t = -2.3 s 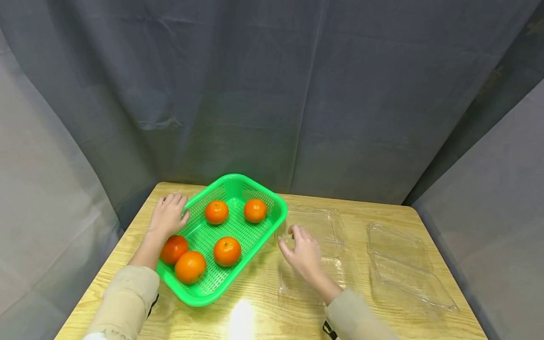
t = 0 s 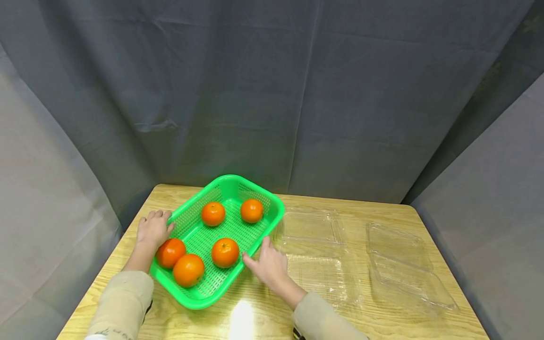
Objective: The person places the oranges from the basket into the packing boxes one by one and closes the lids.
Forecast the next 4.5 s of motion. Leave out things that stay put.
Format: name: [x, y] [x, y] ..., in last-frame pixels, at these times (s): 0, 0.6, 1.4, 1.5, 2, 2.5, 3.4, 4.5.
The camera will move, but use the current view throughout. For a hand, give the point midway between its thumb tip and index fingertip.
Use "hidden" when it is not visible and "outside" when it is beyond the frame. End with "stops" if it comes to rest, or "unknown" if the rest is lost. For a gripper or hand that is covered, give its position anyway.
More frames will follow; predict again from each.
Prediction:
green plastic basket: [213, 241] [208, 242] [202, 244] stops
left hand: [184, 216] [176, 221] [166, 232] stops
right hand: [261, 248] [259, 245] [257, 238] [256, 238] [258, 240] stops

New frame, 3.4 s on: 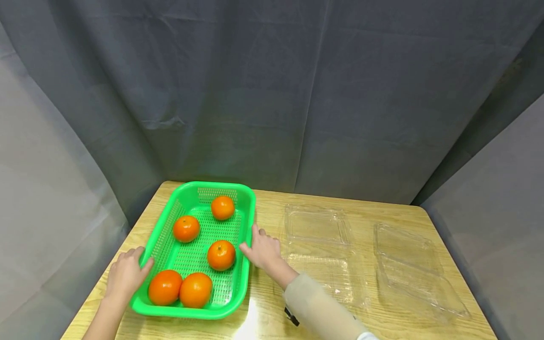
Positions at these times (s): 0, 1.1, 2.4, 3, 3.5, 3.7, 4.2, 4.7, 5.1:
clear plastic clamshell box: [320, 254] [320, 254] [320, 254] [320, 254] [320, 254] [313, 246] [308, 248] stops
left hand: [161, 251] [160, 251] [161, 252] [160, 252] [160, 251] [160, 252] [160, 252] [160, 251] [177, 236]
right hand: [257, 234] [257, 237] [346, 237] [361, 251] [361, 259] [360, 260] [355, 260] stops

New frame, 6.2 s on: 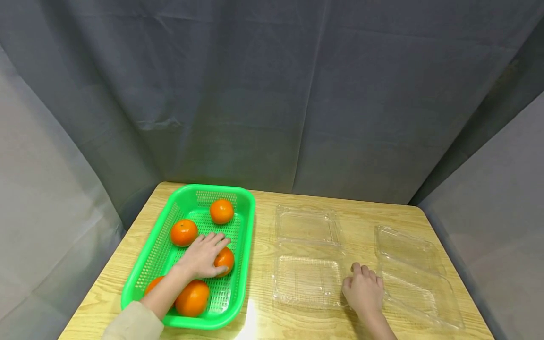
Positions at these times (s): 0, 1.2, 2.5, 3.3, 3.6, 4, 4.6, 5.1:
orange: [220, 261] [220, 260] [233, 237] [256, 233] [269, 235] [284, 240] [304, 249] [317, 257]
left hand: [238, 251] [238, 257] [249, 233] [271, 231] [283, 234] [297, 239] [316, 251] [329, 258]

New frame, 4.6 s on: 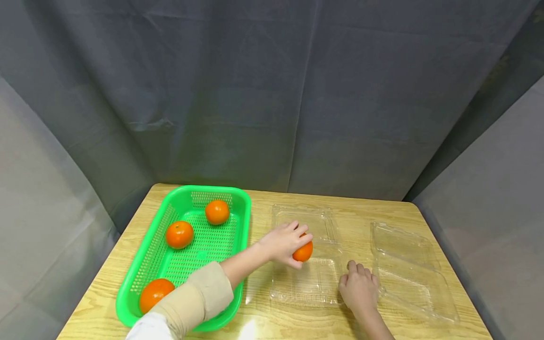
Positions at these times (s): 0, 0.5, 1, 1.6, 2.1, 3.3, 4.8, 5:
orange: [300, 248] [314, 256] [323, 261] [327, 264] stops
left hand: [313, 249] [326, 257] [336, 262] [341, 264] [341, 265] [344, 267] [343, 229] [335, 228]

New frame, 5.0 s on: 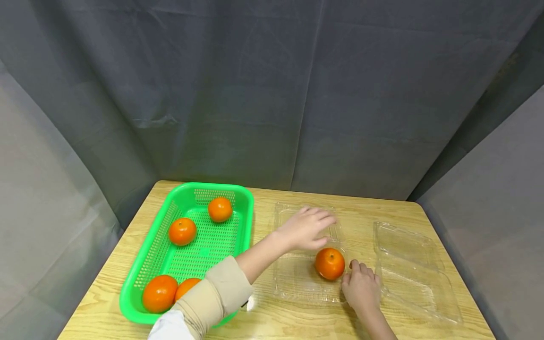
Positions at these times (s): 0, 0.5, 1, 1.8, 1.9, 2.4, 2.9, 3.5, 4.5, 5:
orange: [190, 291] [190, 291] [190, 291] [190, 291] [190, 291] [190, 291] [190, 291] [193, 297] [210, 279] [221, 268]
left hand: [338, 228] [314, 229] [287, 236] [246, 251] [242, 255] [226, 276] [222, 285] [215, 293] [228, 274] [239, 265]

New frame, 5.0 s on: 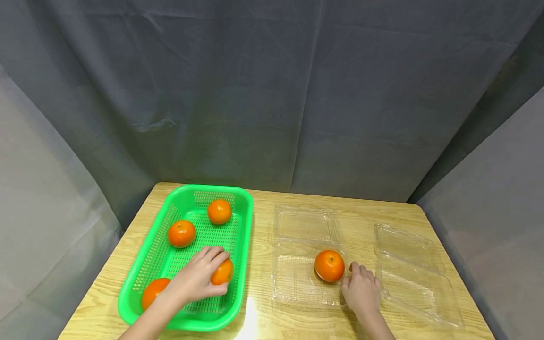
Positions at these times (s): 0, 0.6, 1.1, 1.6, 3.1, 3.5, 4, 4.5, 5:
orange: [218, 271] [237, 266] [255, 267] [276, 265] [309, 281] [312, 284] stops
left hand: [238, 267] [254, 263] [270, 264] [291, 262] [325, 280] [328, 282] stops

